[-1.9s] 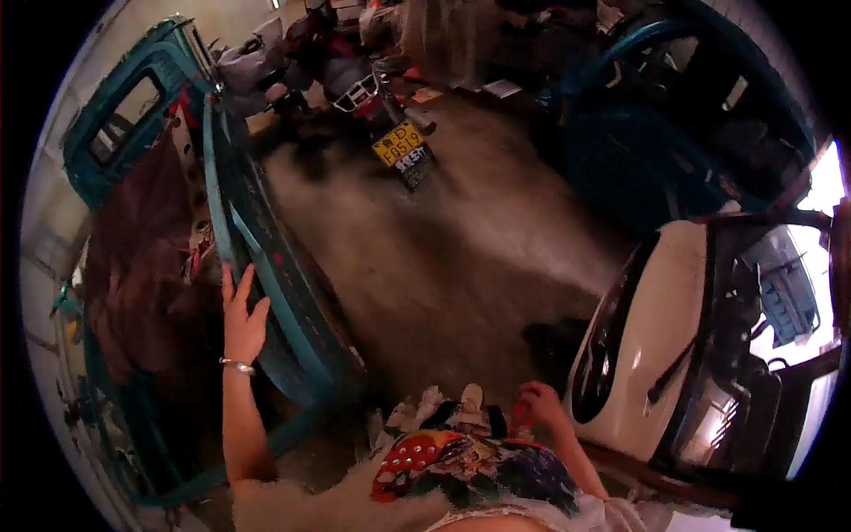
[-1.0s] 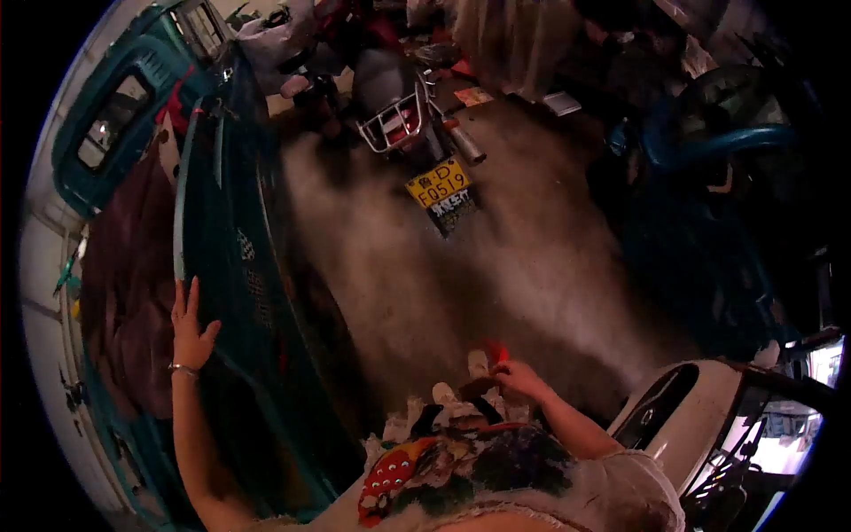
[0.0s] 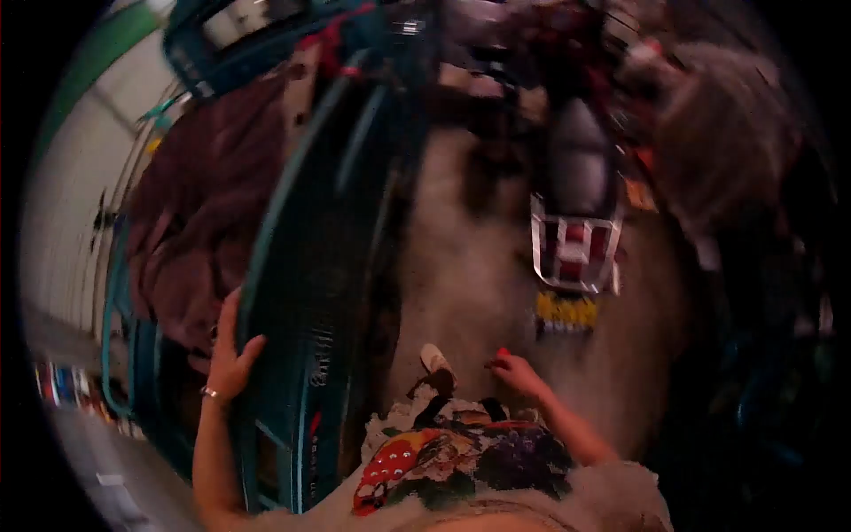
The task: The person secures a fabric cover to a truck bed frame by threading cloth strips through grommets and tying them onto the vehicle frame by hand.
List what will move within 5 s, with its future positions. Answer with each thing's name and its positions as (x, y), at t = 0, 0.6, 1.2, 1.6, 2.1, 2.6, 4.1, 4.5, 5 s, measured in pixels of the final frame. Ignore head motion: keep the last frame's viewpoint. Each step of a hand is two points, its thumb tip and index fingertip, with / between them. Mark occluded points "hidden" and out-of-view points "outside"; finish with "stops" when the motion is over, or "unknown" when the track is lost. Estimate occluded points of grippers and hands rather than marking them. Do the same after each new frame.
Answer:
maroon fabric cover with grommets: (206, 199) (206, 199) (206, 199) (206, 199) (206, 199) (239, 129) (237, 119) (235, 122) (226, 121)
narrow red cloth strip: (501, 356) (409, 201) (364, 52) (396, 75) (362, 40) (369, 45) (371, 41) (377, 42) (379, 50)
wide knotted red cloth strip: (332, 47) (332, 47) (332, 47) (325, 42) (334, 31) (346, 33) (350, 33) (349, 35) (338, 36)
left hand: (261, 339)/(234, 294) (266, 323)/(243, 279) (287, 174)/(285, 176) (309, 146)/(300, 151) (298, 99)/(293, 96) (333, 37)/(332, 37) (338, 33)/(336, 32) (335, 40)/(336, 37) (322, 37)/(327, 26)
right hand: (493, 369)/(488, 363) (412, 190)/(405, 188) (353, 22)/(349, 23) (331, 49)/(331, 48) (348, 32)/(350, 39) (362, 35)/(364, 40) (360, 34)/(357, 38) (371, 29)/(368, 31) (377, 29)/(373, 30)

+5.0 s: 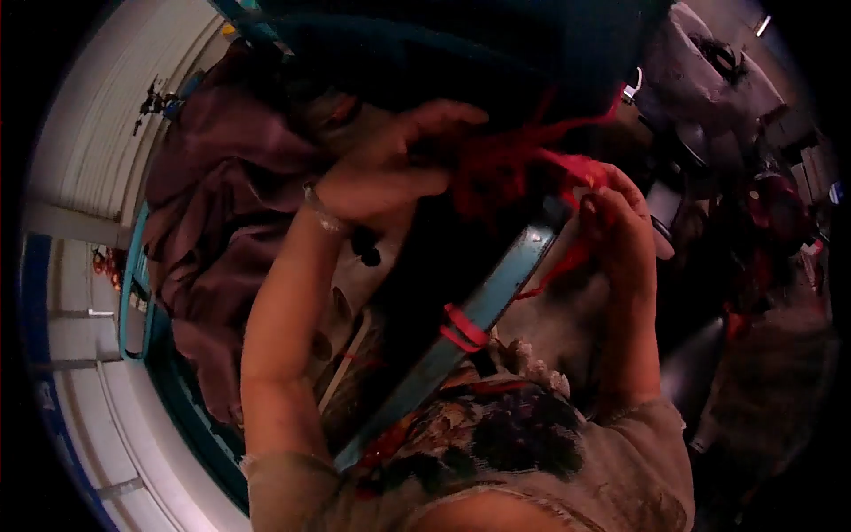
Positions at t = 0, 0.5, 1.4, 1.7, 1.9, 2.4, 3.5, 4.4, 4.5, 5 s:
maroon fabric cover with grommets: (233, 213) (248, 233) (266, 239) (267, 239) (263, 234) (251, 226) (251, 233) (260, 235) (259, 239) (255, 232)
narrow red cloth strip: (569, 259) (547, 264) (584, 219) (588, 218) (587, 219) hidden (586, 205) (580, 231) (580, 229) (584, 191)
wide knotted red cloth strip: (503, 162) (491, 163) (484, 190) (487, 188) (492, 184) (502, 184) (498, 189) (518, 234) (515, 235) (499, 224)
left hand: (451, 187)/(483, 115) (443, 194)/(444, 133) (458, 228)/(455, 185) (452, 205)/(449, 168) (441, 196)/(437, 168) (412, 164)/(405, 148) (454, 224)/(443, 201) (462, 256)/(465, 230) (453, 263)/(461, 236) (457, 292)/(497, 260)
right hand: (601, 186)/(590, 166) (529, 220)/(521, 177) (505, 217)/(499, 187) (508, 210)/(502, 178) (503, 205)/(491, 175) (535, 209)/(524, 176) (548, 265)/(544, 227) (538, 300)/(531, 286) (555, 288)/(542, 272) (535, 228)/(542, 204)

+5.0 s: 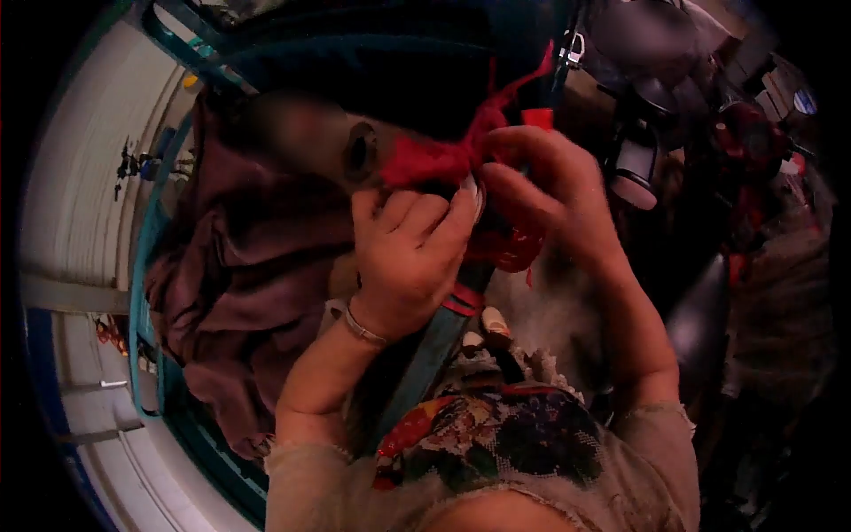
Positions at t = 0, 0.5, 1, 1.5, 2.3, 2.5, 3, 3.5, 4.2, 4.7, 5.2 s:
maroon fabric cover with grommets: (253, 259) (247, 266) (252, 276) (261, 280) (259, 288) (252, 294) (250, 265) (268, 237) (294, 228) (285, 237) (299, 226)
narrow red cloth strip: (537, 122) (551, 103) (545, 113) (579, 157) (533, 290) (544, 280) (563, 265) (582, 203) (568, 178) (586, 193) (604, 209)
wide knotted red cloth strip: (468, 157) (475, 153) (471, 147) (486, 157) (494, 174) (499, 181) (497, 170) (485, 151) (477, 149) (478, 159) (493, 161)
left hand: (449, 240)/(476, 193) (437, 234)/(464, 200) (435, 233)/(452, 195) (441, 236)/(458, 199) (456, 228)/(465, 200) (456, 229)/(464, 202) (446, 237)/(452, 201) (456, 222)/(448, 191) (459, 207)/(440, 190) (451, 210)/(433, 194) (455, 222)/(436, 195)
right hand: (503, 163)/(505, 144) (501, 136)/(509, 130) (488, 147)/(492, 136) (518, 145)/(511, 139) (511, 219)/(504, 202) (523, 216)/(511, 201) (557, 214)/(537, 216) (577, 169)/(560, 180) (550, 156)/(522, 142) (504, 198)/(490, 206) (600, 159)/(587, 165)

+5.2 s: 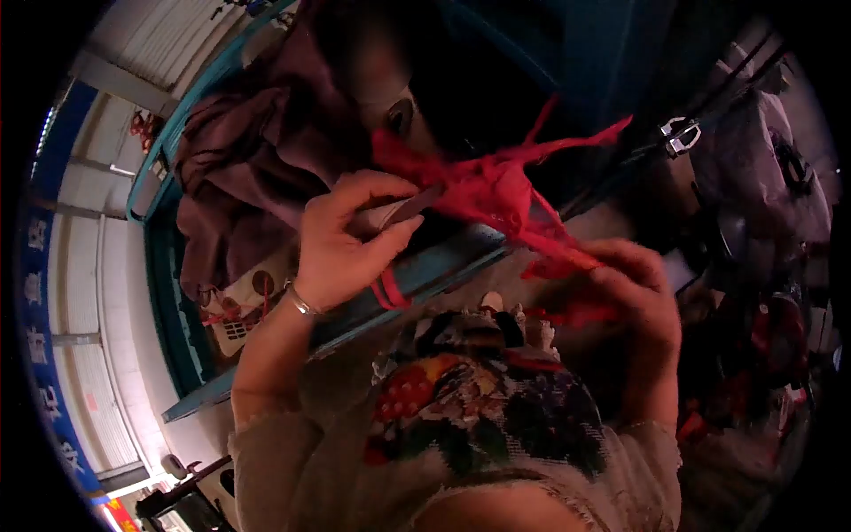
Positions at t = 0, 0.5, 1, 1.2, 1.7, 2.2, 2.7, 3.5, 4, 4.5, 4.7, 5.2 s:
maroon fabric cover with grommets: (273, 160) (282, 152) (267, 154) (263, 158) (297, 144) (301, 143) (303, 132) (288, 130) (279, 135) (271, 143) (265, 145) (259, 146)
narrow red cloth strip: (565, 309) (637, 280) (576, 293) (519, 257) (559, 263) (612, 178) (557, 250) (555, 249) (552, 251) (548, 253) (522, 255) (514, 245)
wide knotted red cloth strip: (492, 190) (494, 189) (492, 189) (494, 188) (529, 190) (527, 180) (527, 181) (514, 163) (507, 166) (510, 165) (500, 167) (491, 167)
left hand: (412, 225)/(409, 191) (415, 227)/(410, 193) (429, 243)/(426, 212) (433, 237)/(435, 205) (508, 180)/(511, 166) (512, 175)/(520, 164) (500, 155)/(504, 142) (482, 127)/(498, 110) (466, 138)/(487, 119) (469, 168)/(492, 128) (465, 166)/(492, 114) (447, 168)/(481, 113)
right hand: (598, 261)/(584, 256) (665, 305)/(660, 293) (524, 187)/(515, 177) (520, 178)/(515, 176) (567, 209)/(558, 199) (531, 204)/(538, 186) (550, 192)/(547, 193) (546, 185)/(535, 166) (530, 188)/(520, 181) (537, 187)/(535, 168) (505, 200)/(506, 172) (493, 196)/(485, 182)

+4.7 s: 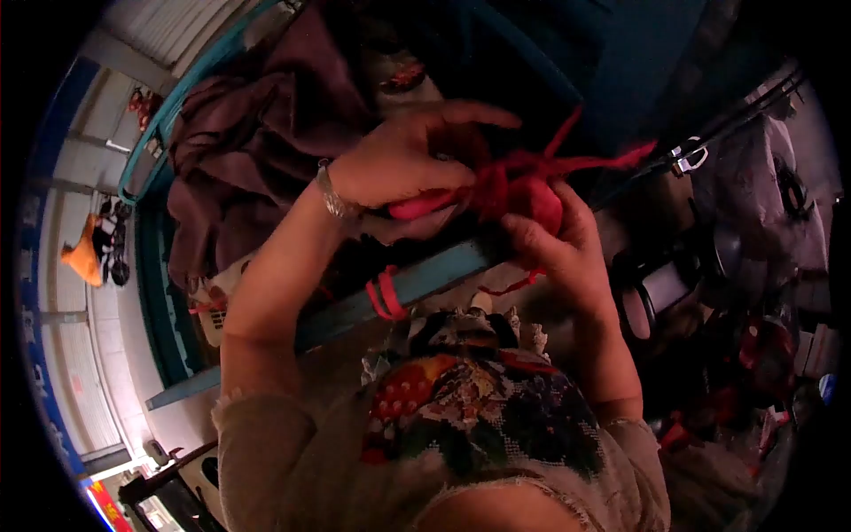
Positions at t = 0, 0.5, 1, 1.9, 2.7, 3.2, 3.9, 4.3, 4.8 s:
maroon fabric cover with grommets: (259, 146) (254, 146) (257, 140) (244, 115) (238, 99) (236, 129) (226, 146) (234, 141) (249, 135)
narrow red cloth strip: (527, 279) (519, 268) (519, 265) (578, 231) (581, 238) (575, 247) (591, 241) (538, 188) (559, 219)
wide knotted red cloth strip: (512, 186) (502, 186) (503, 176) (493, 138) (498, 117) (473, 121) (483, 131) (473, 158) (484, 172)
left hand: (476, 183)/(509, 128) (458, 184)/(497, 125) (440, 189)/(454, 169) (435, 128)/(441, 109) (398, 120)/(403, 86) (409, 123)/(413, 113) (434, 150)/(432, 130) (433, 197)/(445, 171) (447, 206)/(446, 174)
right hand: (514, 221)/(517, 190) (501, 215)/(495, 200) (506, 202)/(497, 193) (448, 170)/(434, 130) (472, 164)/(470, 128) (471, 173)/(477, 134) (467, 165)/(474, 146) (467, 206)/(472, 198) (527, 169)/(524, 156)

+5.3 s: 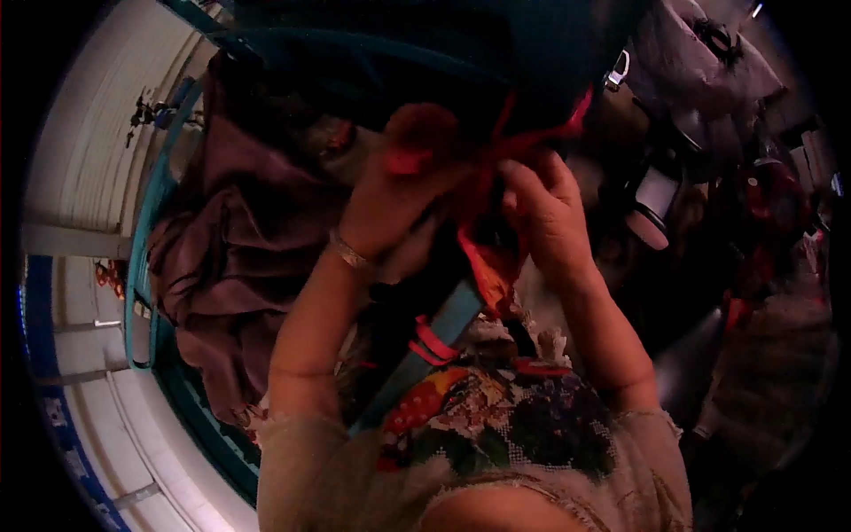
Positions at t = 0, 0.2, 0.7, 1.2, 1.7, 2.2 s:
maroon fabric cover with grommets: (246, 253) (247, 240) (260, 232) (271, 219) (267, 212) (191, 262)
narrow red cloth strip: (574, 208) (584, 214) (536, 259) (554, 265) (563, 269) (568, 255)
wide knotted red cloth strip: (479, 184) (486, 175) (491, 175) (515, 180) (531, 180) (520, 138)
left hand: (461, 167)/(449, 122) (470, 167)/(471, 135) (465, 147)/(471, 143) (508, 165)/(504, 118) (513, 151)/(522, 133) (533, 123)/(532, 87)
right hand: (508, 167)/(499, 156) (485, 181)/(475, 172) (520, 171)/(509, 173) (542, 189)/(530, 191) (559, 195)/(545, 199) (583, 112)/(612, 57)

